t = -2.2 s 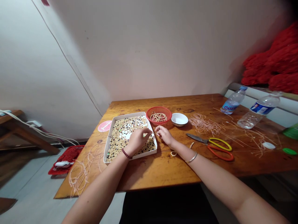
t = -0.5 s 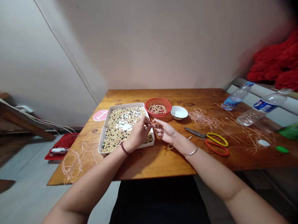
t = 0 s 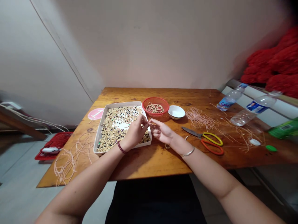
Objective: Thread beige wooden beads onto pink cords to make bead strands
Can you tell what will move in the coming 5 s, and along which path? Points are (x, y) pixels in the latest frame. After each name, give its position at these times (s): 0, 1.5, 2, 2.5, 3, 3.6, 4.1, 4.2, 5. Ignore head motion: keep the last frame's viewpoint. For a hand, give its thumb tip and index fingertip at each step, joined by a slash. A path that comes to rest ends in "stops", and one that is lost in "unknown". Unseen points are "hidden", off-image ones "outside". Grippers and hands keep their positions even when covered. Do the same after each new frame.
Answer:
right hand: (151, 120)/(150, 122) (151, 120)/(150, 122) (154, 116)/(152, 119) (150, 120)/(149, 122) (154, 120)/(153, 122) (155, 121)/(155, 122) (162, 116)/(162, 117) (164, 114)/(164, 115) (154, 116)/(150, 125)

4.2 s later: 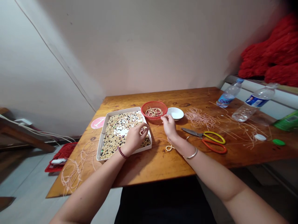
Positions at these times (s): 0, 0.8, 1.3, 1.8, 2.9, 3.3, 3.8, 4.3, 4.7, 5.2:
pink cord strung with beige beads: (169, 148) (168, 148) (168, 149) (167, 149) (166, 150) (167, 150) (167, 149) (168, 146) (169, 138) (166, 137)
left hand: (148, 130)/(149, 129) (148, 131)/(148, 131) (147, 129)/(146, 130) (146, 129)/(145, 130) (141, 122)/(142, 125) (141, 122)/(140, 124) (143, 123)/(143, 125) (132, 116)/(131, 119) (127, 118)/(128, 117) (127, 117)/(129, 115)
right hand: (161, 117)/(162, 118) (152, 120)/(150, 129) (151, 126)/(152, 129) (150, 127)/(150, 128) (150, 123)/(150, 128) (150, 122)/(149, 128) (148, 127)/(148, 130) (153, 123)/(153, 125) (157, 122)/(158, 123) (162, 126)/(163, 129)

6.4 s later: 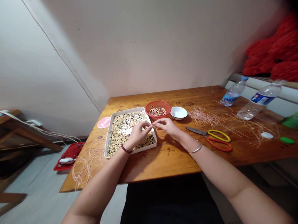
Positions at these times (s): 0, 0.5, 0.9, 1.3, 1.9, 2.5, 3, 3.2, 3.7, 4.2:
pink cord strung with beige beads: (156, 128) (159, 130) (168, 131) (169, 135) (160, 130) (157, 127) (153, 128) (153, 130) stops
left hand: (155, 126)/(153, 129) (152, 123)/(152, 125) (144, 117)/(145, 117) (153, 125)/(154, 126) (151, 123)/(150, 124) (150, 140)/(148, 134) (149, 137)/(149, 137) (150, 134)/(149, 134) (150, 134)/(149, 132) (149, 134)/(148, 130)
right hand: (153, 124)/(152, 125) (157, 122)/(155, 124) (168, 112)/(167, 115) (161, 115)/(156, 122) (159, 116)/(159, 120) (154, 123)/(154, 124) (151, 126)/(156, 132) (150, 130)/(158, 133) stops

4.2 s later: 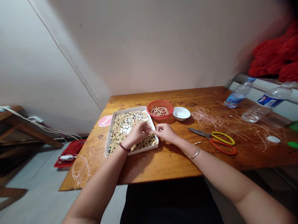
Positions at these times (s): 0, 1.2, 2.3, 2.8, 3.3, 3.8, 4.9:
right hand: (152, 131)/(160, 133) (152, 131)/(160, 133) (152, 131)/(160, 133) (153, 132)/(160, 134) (152, 131)/(153, 133) (153, 130)/(155, 133) (157, 128)/(159, 130)

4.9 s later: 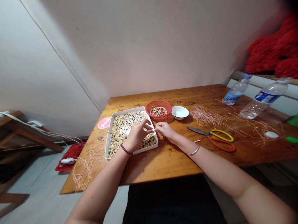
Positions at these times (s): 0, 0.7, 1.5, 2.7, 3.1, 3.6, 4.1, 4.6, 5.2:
left hand: (155, 131)/(151, 126) (155, 131)/(152, 127) (155, 128)/(149, 120) (154, 130)/(152, 124) (154, 133)/(154, 128) (151, 129)/(150, 128) (152, 130)/(153, 129) (150, 132)/(148, 129) (149, 134)/(149, 134)
right hand: (156, 128)/(158, 130) (156, 128)/(158, 130) (154, 125)/(159, 128) (151, 129)/(151, 131) (153, 132)/(151, 133) (151, 130)/(152, 131) (153, 126)/(154, 130) (151, 128)/(152, 130) (150, 130)/(156, 131)

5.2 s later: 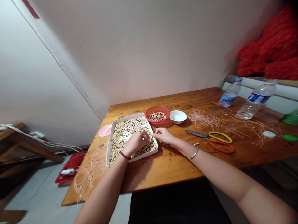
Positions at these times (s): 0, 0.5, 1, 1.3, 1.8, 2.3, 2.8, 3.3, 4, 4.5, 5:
left hand: (149, 139)/(149, 139) (151, 136)/(150, 137) (150, 135)/(151, 135) (150, 135)/(151, 135) (150, 135)/(150, 134) (150, 136)/(150, 132) (150, 136)/(150, 133) (150, 134)/(149, 130) (151, 133)/(149, 131) (151, 131)/(146, 129) (150, 128)/(144, 128)
right hand: (150, 135)/(156, 136) (151, 134)/(157, 135) (151, 132)/(154, 137) (151, 134)/(153, 139) (156, 133)/(157, 134) (156, 133)/(158, 135) (151, 135)/(152, 137) (152, 132)/(157, 134) (152, 132)/(159, 134) (153, 129)/(159, 135) (153, 127)/(155, 133)

